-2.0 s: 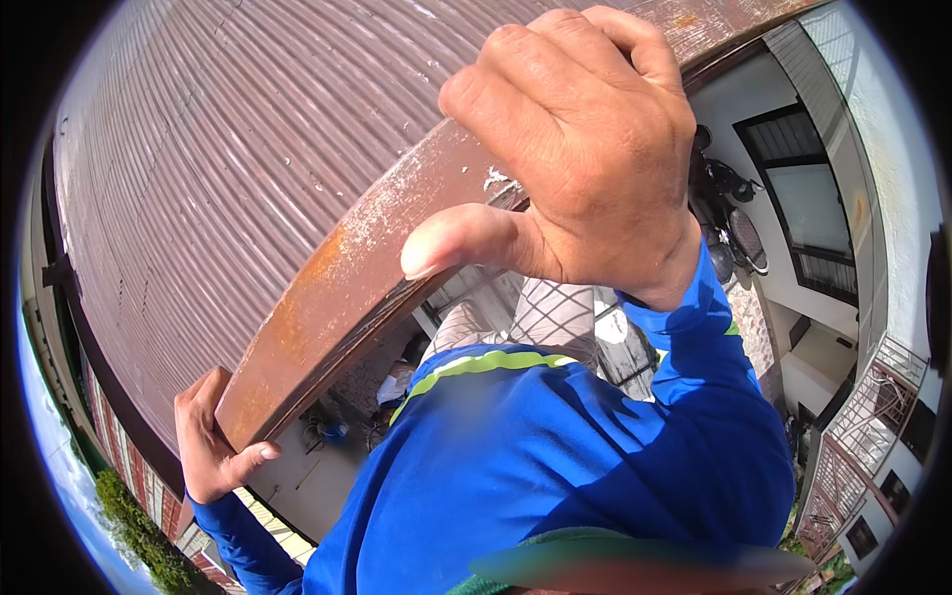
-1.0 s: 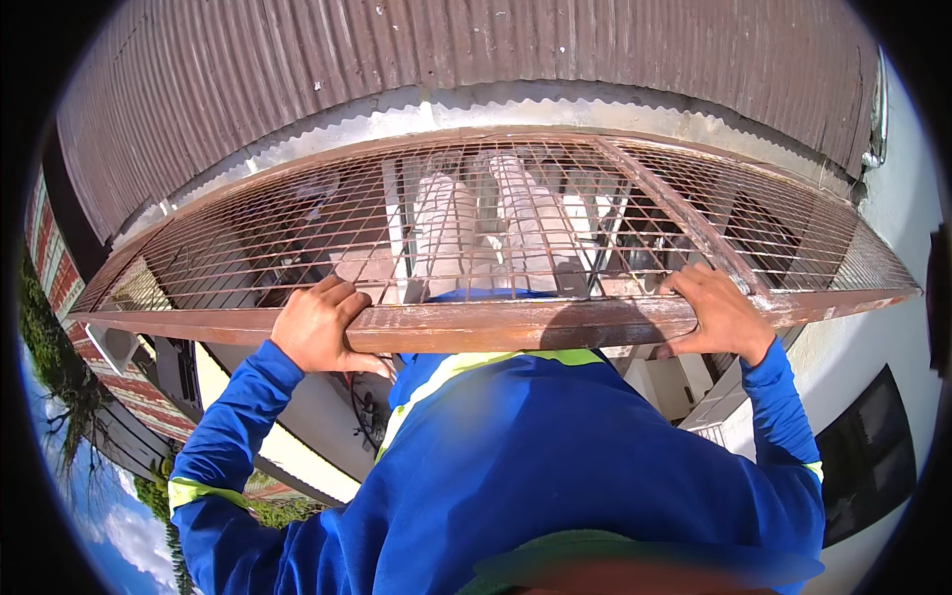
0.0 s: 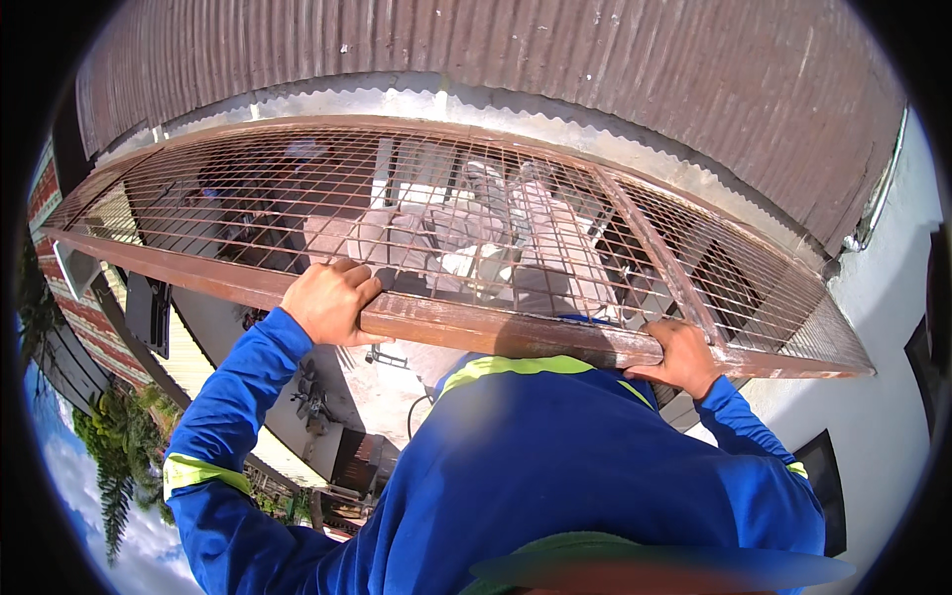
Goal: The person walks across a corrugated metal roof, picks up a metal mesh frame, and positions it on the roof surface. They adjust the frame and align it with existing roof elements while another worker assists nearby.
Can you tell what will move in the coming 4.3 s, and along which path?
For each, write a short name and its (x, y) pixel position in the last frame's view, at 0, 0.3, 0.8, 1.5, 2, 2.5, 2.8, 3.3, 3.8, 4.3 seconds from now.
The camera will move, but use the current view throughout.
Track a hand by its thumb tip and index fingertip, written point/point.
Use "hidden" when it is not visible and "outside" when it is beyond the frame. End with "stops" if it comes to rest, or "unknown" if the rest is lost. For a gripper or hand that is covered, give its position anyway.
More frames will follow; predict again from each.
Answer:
left hand: (386, 339)/(369, 288) (384, 329)/(368, 287) (383, 320)/(367, 280) (388, 321)/(378, 281) (393, 318)/(381, 283) (410, 311)/(390, 279) (414, 298)/(389, 264) (449, 259)/(420, 274) (444, 254)/(431, 262) (455, 263)/(441, 273)
right hand: (625, 379)/(647, 332) (622, 377)/(648, 334) (611, 367)/(635, 327) (616, 363)/(638, 320) (528, 359)/(529, 295) (525, 341)/(530, 294) (540, 328)/(540, 281) (529, 322)/(529, 271) (524, 336)/(522, 287) (251, 266)/(239, 255)

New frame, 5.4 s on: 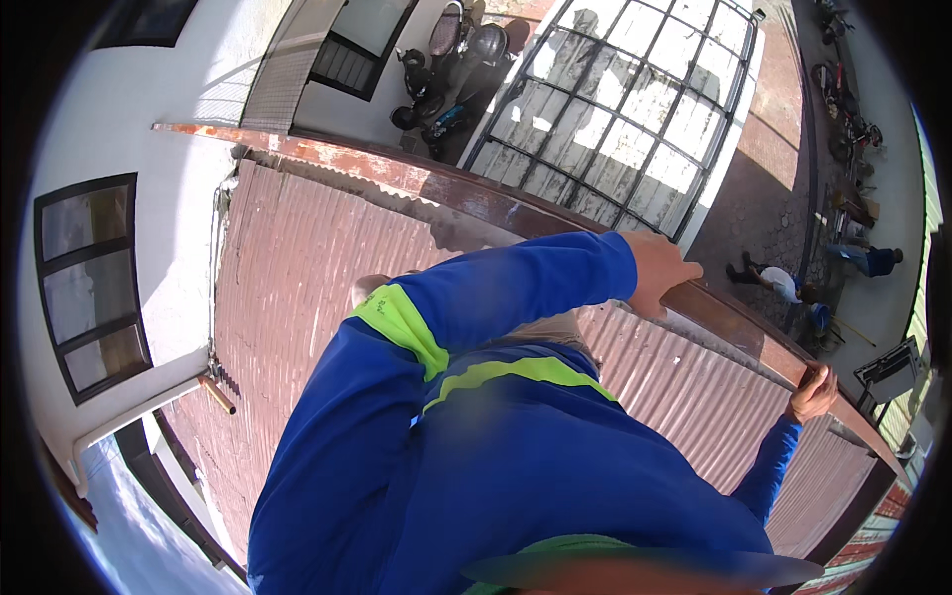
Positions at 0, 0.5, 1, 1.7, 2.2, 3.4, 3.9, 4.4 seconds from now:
left hand: (655, 311)/(686, 275) (367, 317)/(355, 309) (440, 357)/(465, 360) (356, 316)/(376, 321) (288, 341)/(295, 355) (241, 407)/(255, 415) (251, 453)/(261, 455) (202, 523)/(204, 526)
right hand: (824, 367)/(812, 365) (839, 324)/(832, 336) (345, 154)/(340, 111) (379, 142)/(389, 123) (299, 203)/(313, 196) (221, 343)/(226, 334) (210, 350)/(214, 346) (172, 423)/(173, 424)

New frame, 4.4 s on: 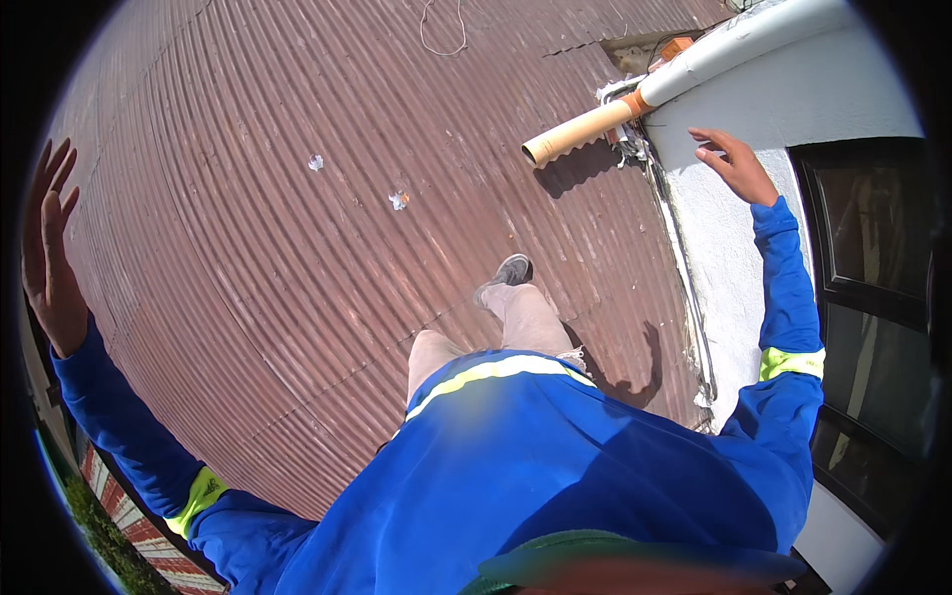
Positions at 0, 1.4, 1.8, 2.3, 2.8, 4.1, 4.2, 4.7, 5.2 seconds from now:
right hand: (697, 158)/(690, 136) outside outside outside outside outside unknown

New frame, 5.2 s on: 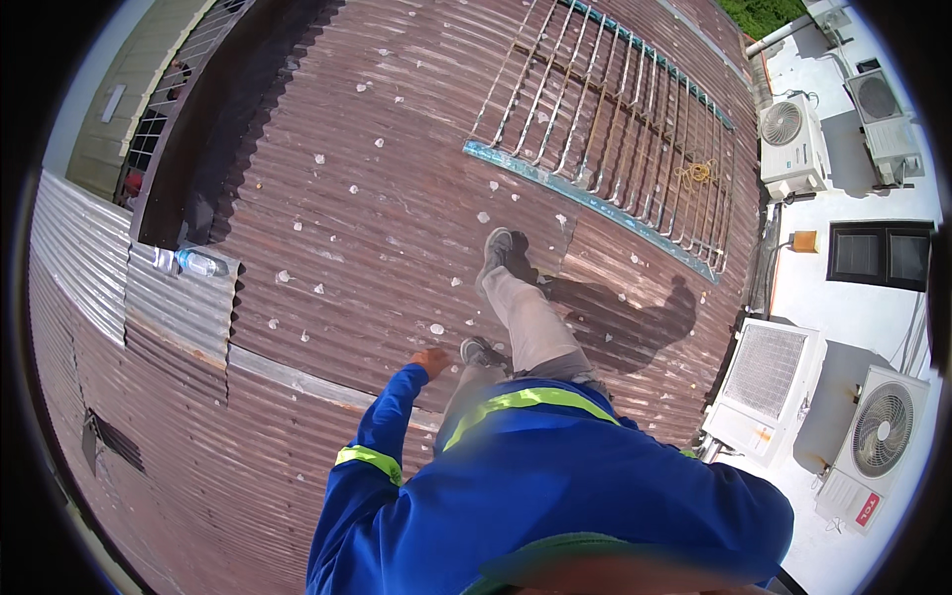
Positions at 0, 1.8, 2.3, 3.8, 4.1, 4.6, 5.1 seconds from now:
left hand: (453, 364)/(447, 355) outside outside outside outside outside (768, 52)/(766, 57)
right hand: (592, 398)/(592, 400) outside outside outside outside outside outside

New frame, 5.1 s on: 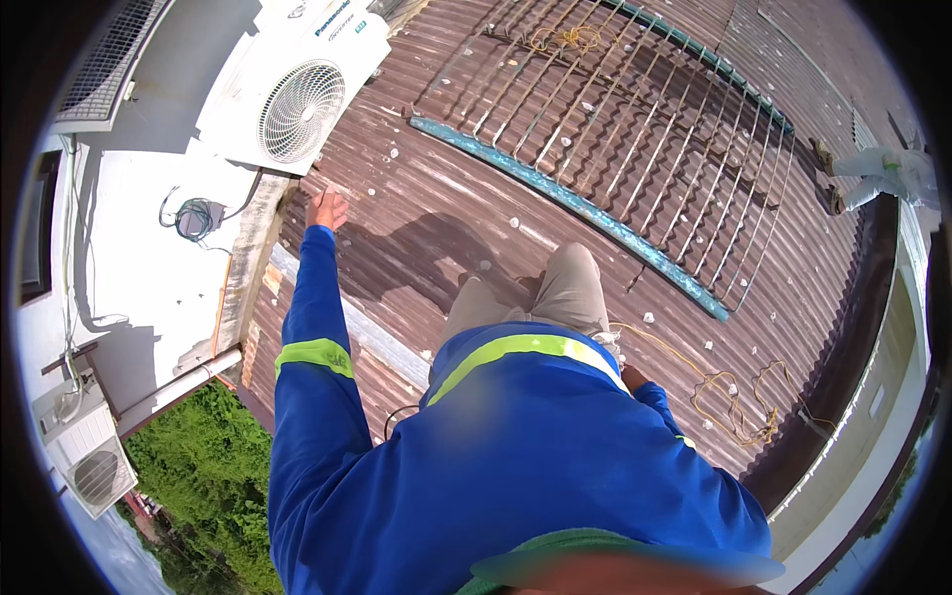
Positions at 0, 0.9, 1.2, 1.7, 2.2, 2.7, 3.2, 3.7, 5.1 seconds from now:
bundle of yellow rope: (568, 40) (568, 40) (568, 40) (568, 40) (568, 40) (576, 45) (548, 45) (506, 73) (463, 390)
left hand: (330, 190)/(332, 190) (323, 197)/(328, 194) (390, 35)/(395, 30) outside (466, 52)/(469, 51) (573, 53)/(584, 44) (541, 44)/(542, 40) (488, 78)/(499, 73) (453, 94)/(463, 89)
right hand: (609, 378)/(611, 362) (578, 233)/(583, 237) (413, 272)/(420, 272) (482, 191)/(491, 199) (403, 107)/(426, 120) (402, 97)/(418, 109) (408, 107)/(425, 118) (465, 80)/(526, 76) (516, 337)/(524, 336)

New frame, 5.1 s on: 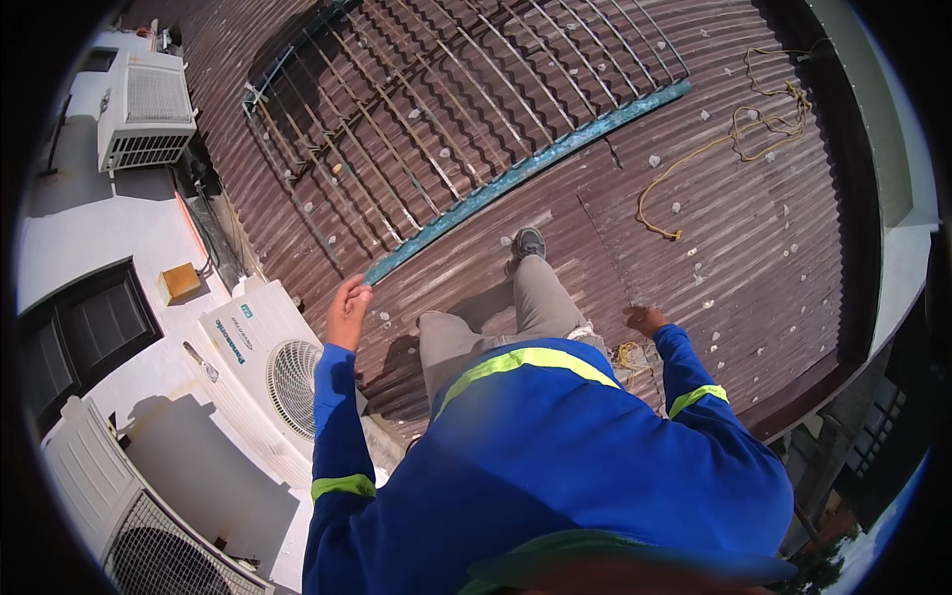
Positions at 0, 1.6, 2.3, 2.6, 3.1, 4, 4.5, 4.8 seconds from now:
metal window grille with blue frame: (439, 89) (443, 97) (375, 9) outside outside outside outside outside
left hand: (364, 296)/(359, 278) (443, 188)/(458, 199) (379, 165)/(394, 175) (346, 135)/(363, 147) (325, 107)/(341, 122) (298, 12)/(301, 28) outside/(287, 5) outside
right hand: (621, 322)/(622, 310) (556, 131)/(557, 142) (546, 63)/(553, 88) (534, 27)/(539, 43) (518, 23)/(521, 44) outside outside outside

